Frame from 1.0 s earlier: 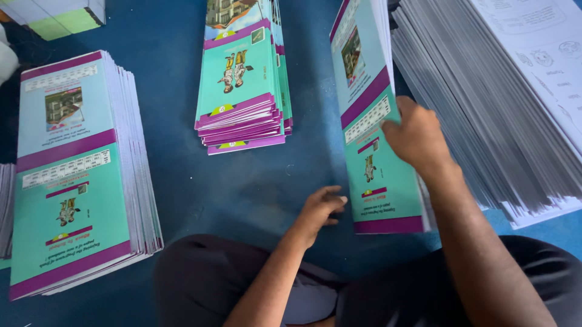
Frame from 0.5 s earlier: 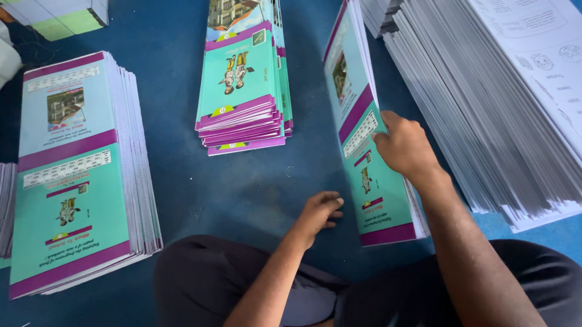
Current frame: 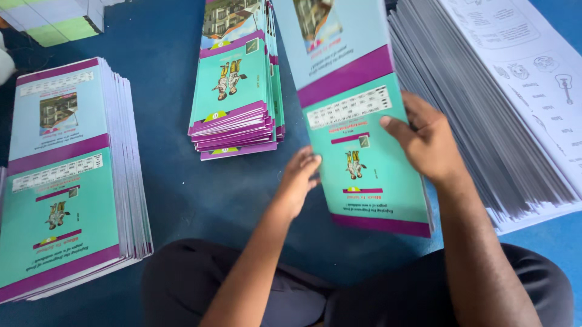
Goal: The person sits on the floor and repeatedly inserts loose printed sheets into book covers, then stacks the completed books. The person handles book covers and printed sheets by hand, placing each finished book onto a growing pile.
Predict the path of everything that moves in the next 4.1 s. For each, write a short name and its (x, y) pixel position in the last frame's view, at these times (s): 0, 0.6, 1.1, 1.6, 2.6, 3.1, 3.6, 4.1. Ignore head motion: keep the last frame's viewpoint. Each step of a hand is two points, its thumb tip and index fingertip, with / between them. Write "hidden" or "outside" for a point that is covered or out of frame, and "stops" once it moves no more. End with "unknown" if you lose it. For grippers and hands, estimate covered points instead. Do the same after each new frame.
book with teal, light blue and purple cover: (346, 81) (360, 95) (361, 112) (361, 109) (230, 24) (90, 43) (32, 111) (49, 146)
left hand: (318, 157)/(320, 147) (314, 123)/(313, 112) (316, 144)/(319, 134) (319, 157)/(315, 142) (207, 119)/(206, 105) (70, 134)/(71, 117) (8, 183)/(10, 171) (18, 204)/(18, 197)
right hand: (383, 120)/(379, 102) (391, 119)/(403, 96) (386, 126)/(395, 98) (385, 134)/(391, 111) (303, 158)/(299, 141) (186, 180)/(180, 155) (119, 212)/(118, 197) (103, 229)/(105, 217)

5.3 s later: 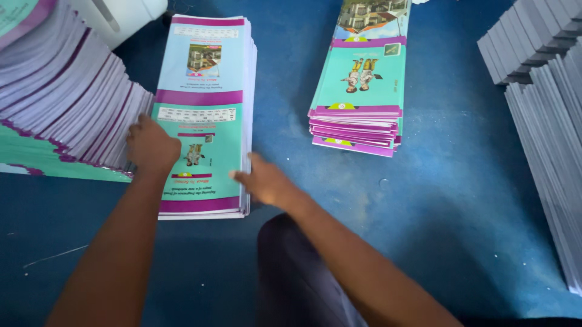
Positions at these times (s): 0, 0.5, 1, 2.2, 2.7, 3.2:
folded teal and purple book cover: (368, 44) (368, 44) (368, 44) (367, 45) (367, 49) (388, 76)
left hand: (171, 142)/(142, 118) (286, 125)/(281, 105) (345, 166)/(350, 150) (351, 167)/(358, 163) (350, 170)/(355, 165) (352, 162)/(355, 166)
right hand: (233, 176)/(250, 156) (321, 157)/(327, 148) (377, 176)/(378, 176) (385, 105)/(396, 118) (407, 112)/(404, 114) (443, 161)/(436, 163)

